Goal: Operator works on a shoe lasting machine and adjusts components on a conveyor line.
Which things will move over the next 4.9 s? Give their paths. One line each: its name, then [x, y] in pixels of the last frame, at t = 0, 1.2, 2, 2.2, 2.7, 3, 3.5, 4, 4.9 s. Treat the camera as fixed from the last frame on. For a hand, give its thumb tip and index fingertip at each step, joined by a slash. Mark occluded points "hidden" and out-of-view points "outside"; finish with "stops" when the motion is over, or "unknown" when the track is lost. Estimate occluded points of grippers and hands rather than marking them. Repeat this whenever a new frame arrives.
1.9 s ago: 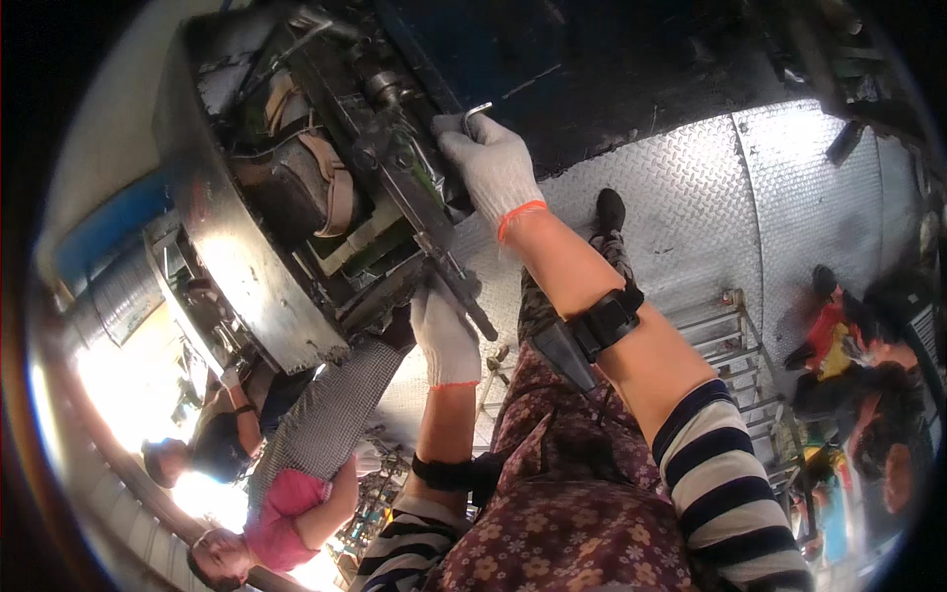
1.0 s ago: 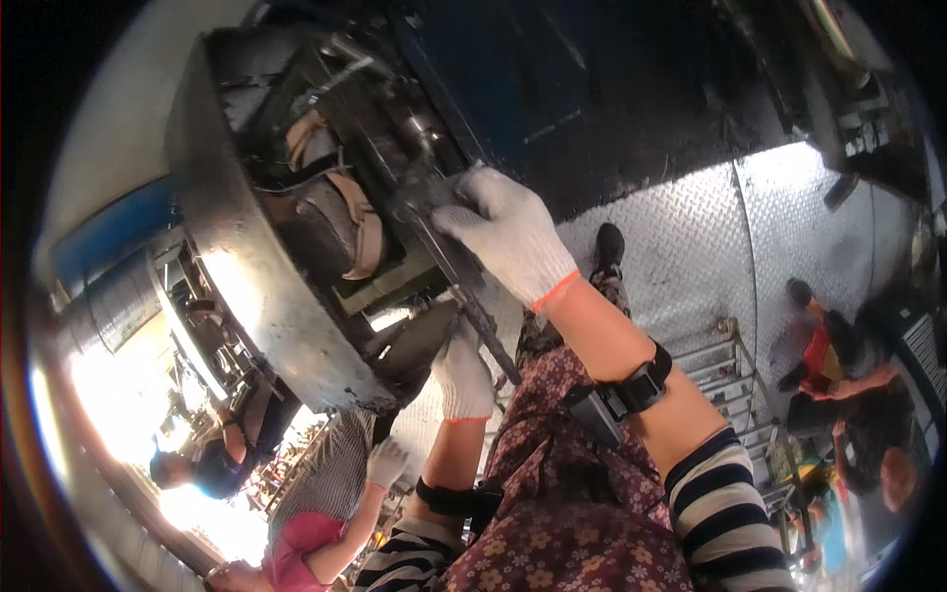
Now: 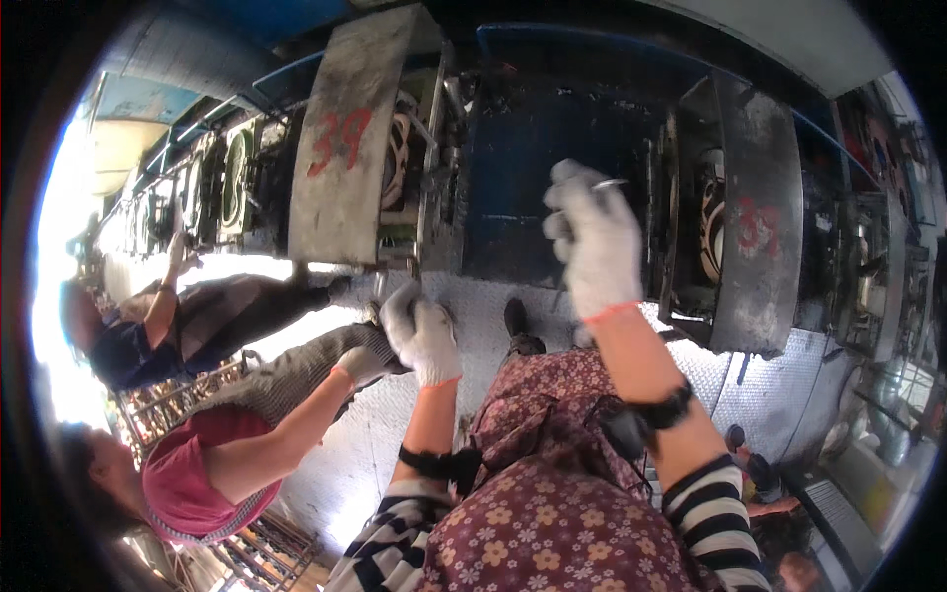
small L-shaped metal hex key: [608, 184] [508, 190] [477, 199] [477, 191] [500, 204] [493, 197] hidden hidden [474, 199]
left hand: [416, 301]/[412, 287] [427, 284]/[436, 295] [423, 282]/[436, 292] [421, 282]/[434, 294] [421, 284]/[433, 292] [417, 284]/[428, 292] [411, 288]/[428, 297] [446, 304]/[455, 299] [430, 285]/[443, 296]
right hand: [570, 189]/[565, 180] [483, 184]/[480, 184] [450, 200]/[449, 199] [452, 193]/[452, 194] [485, 202]/[491, 213] [478, 202]/[481, 213] [461, 261]/[464, 265] [447, 286]/[438, 303] [488, 199]/[482, 199]

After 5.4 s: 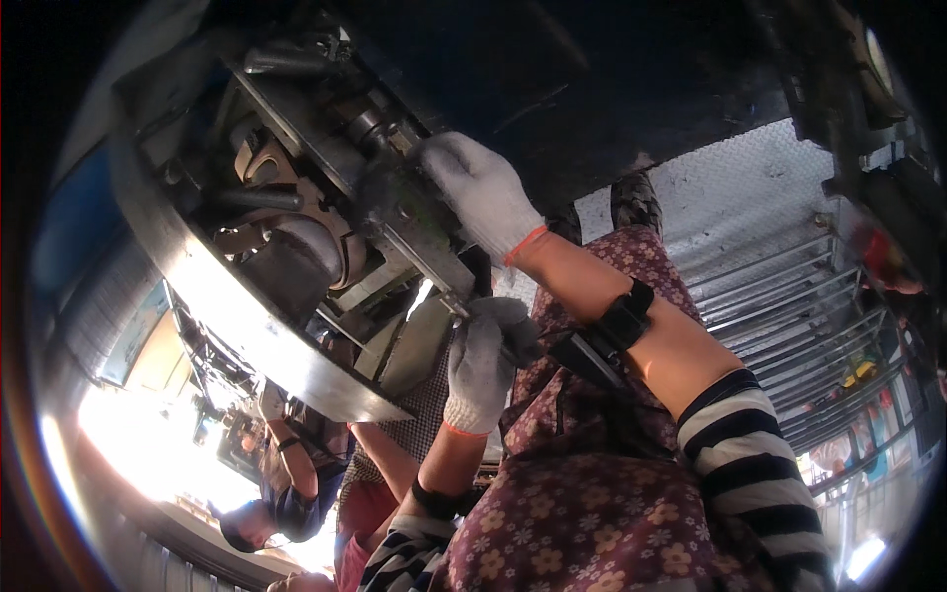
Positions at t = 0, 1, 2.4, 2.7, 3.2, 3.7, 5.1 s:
small L-shaped metal hex key: hidden hidden [343, 23] [284, 34] hidden hidden hidden
left hand: [481, 317]/[513, 308] [482, 318]/[512, 308] [512, 336]/[526, 330] [517, 325]/[534, 317] [513, 294]/[536, 289] [515, 247]/[535, 245] [809, 261]/[801, 240]
right hand: [431, 158]/[424, 155] [410, 163]/[416, 165] [317, 77]/[353, 29] [261, 63]/[297, 43] [531, 113]/[545, 95] [321, 416]/[275, 423] unknown

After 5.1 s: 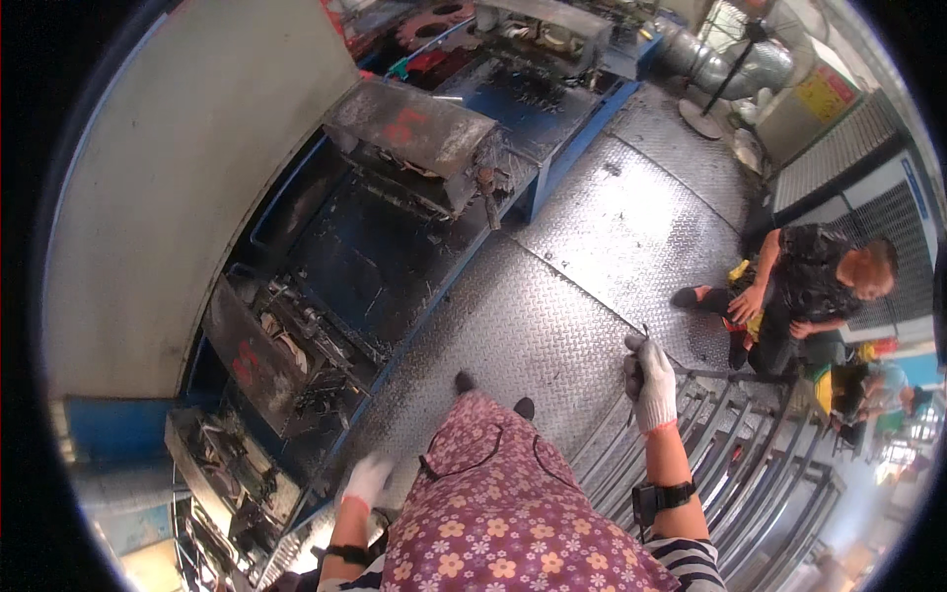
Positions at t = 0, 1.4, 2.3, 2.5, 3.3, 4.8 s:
small L-shaped metal hex key: [645, 333] hidden [470, 162] [470, 163] hidden hidden
left hand: [386, 461]/[390, 453] [435, 152]/[406, 154] [432, 165]/[401, 166] [433, 171]/[400, 170] [423, 160]/[389, 178] [436, 144]/[405, 151]
right hand: [651, 342]/[633, 344] [511, 152]/[511, 165] [465, 161]/[466, 168] [465, 162]/[466, 171] [474, 146]/[474, 160] [463, 156]/[463, 170]

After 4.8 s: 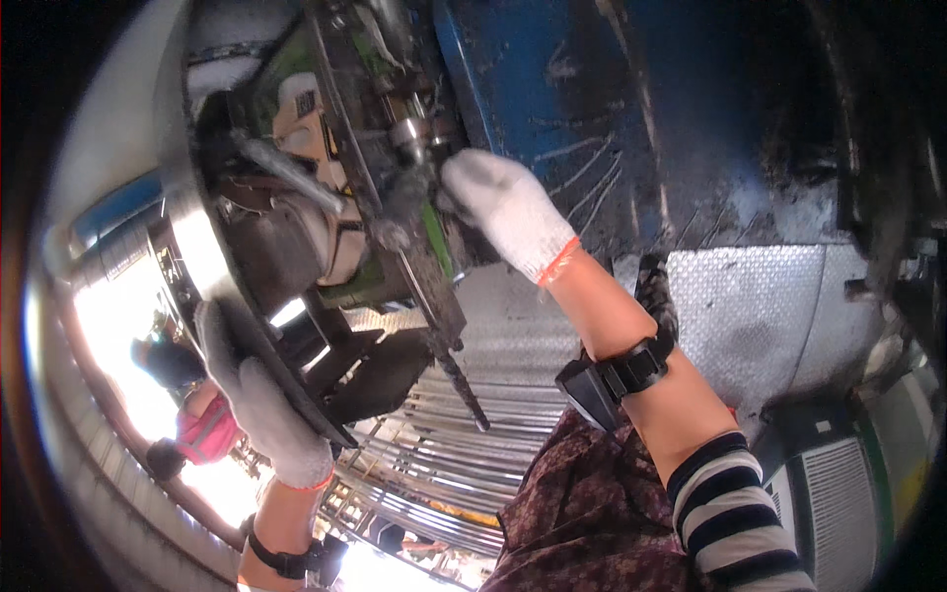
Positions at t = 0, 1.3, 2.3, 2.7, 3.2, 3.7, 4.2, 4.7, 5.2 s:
left hand: [247, 366]/[218, 310] [271, 349]/[262, 303] [260, 358]/[185, 344] [251, 350]/[186, 337] [272, 333]/[225, 303] [268, 320]/[224, 292] [271, 321]/[225, 291] [270, 318]/[222, 300] [266, 326]/[248, 297]
right hand: [442, 178]/[442, 193] [506, 125]/[513, 115] [795, 403]/[792, 388] [813, 400]/[817, 370] [807, 340]/[803, 310] [804, 330]/[798, 305] [797, 329]/[791, 310] [782, 316]/[774, 302] [776, 396]/[777, 383]

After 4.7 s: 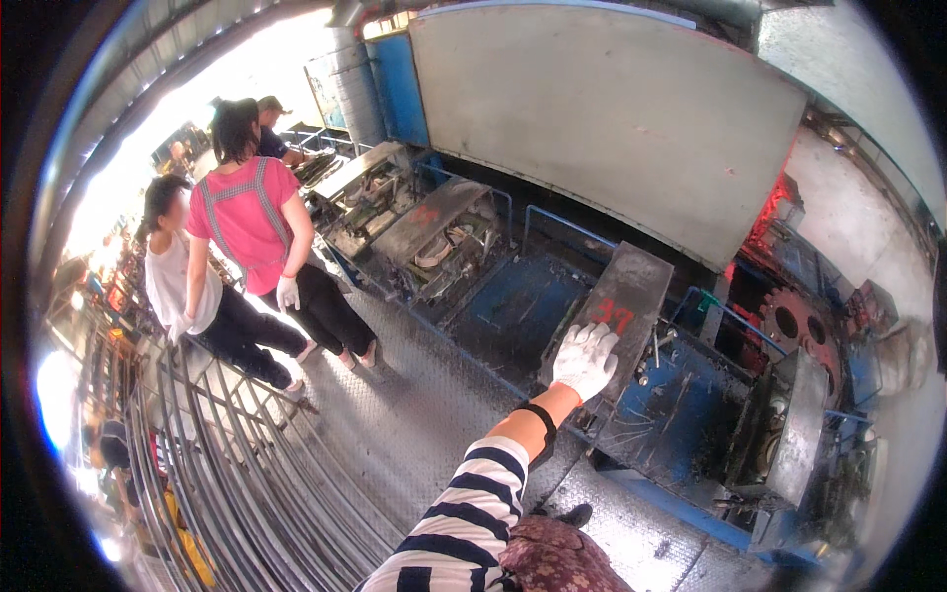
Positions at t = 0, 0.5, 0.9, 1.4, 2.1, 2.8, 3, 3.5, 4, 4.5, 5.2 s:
small L-shaped metal hex key: hidden hidden hidden hidden [754, 519] [756, 473] [755, 472] [761, 479] [744, 481] [760, 474] [764, 467]
left hand: [613, 357]/[615, 337] [600, 354]/[602, 341] [607, 342]/[606, 321] [784, 440]/[789, 418] [781, 444]/[790, 424] [782, 445]/[787, 423] [781, 446]/[786, 424] [780, 444]/[781, 421] [784, 447]/[779, 428] [785, 449]/[784, 429] [786, 443]/[783, 420]
right hand: [664, 543]/[660, 539] outside outside outside [756, 524]/[746, 520] [756, 474]/[753, 466] [754, 473]/[751, 467] [763, 481]/[754, 488] [746, 486]/[735, 494] [763, 477]/[758, 472] [758, 477]/[757, 473]

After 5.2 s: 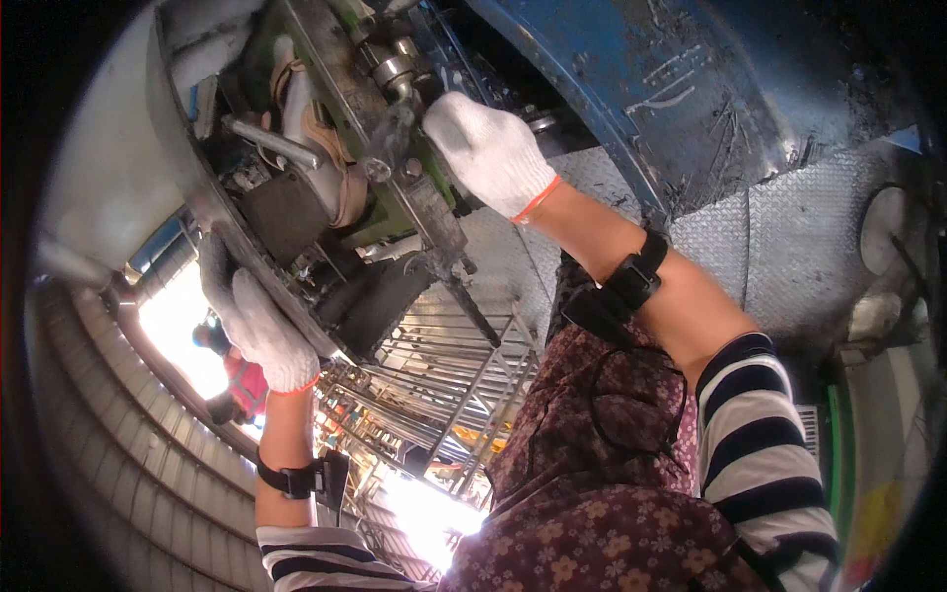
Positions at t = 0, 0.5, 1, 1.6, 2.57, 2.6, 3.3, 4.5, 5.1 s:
small L-shaped metal hex key: [444, 83] [450, 128] [452, 120] hidden outside [415, 1] [412, 22] hidden [400, 26]
left hand: [236, 278]/[213, 241] [240, 266]/[215, 228] [237, 252]/[212, 221] [264, 272]/[220, 238] [259, 300]/[234, 256] [261, 298]/[237, 254] [261, 303]/[241, 262] [255, 295]/[230, 254] [261, 295]/[238, 261]
right hand: [434, 138]/[431, 127] [471, 151]/[463, 157] [469, 138]/[463, 148] [490, 115]/[497, 113] [446, 11]/outside [437, 1]/outside [427, 30]/[420, 17] [425, 22]/[401, 9] [407, 21]/[419, 19]

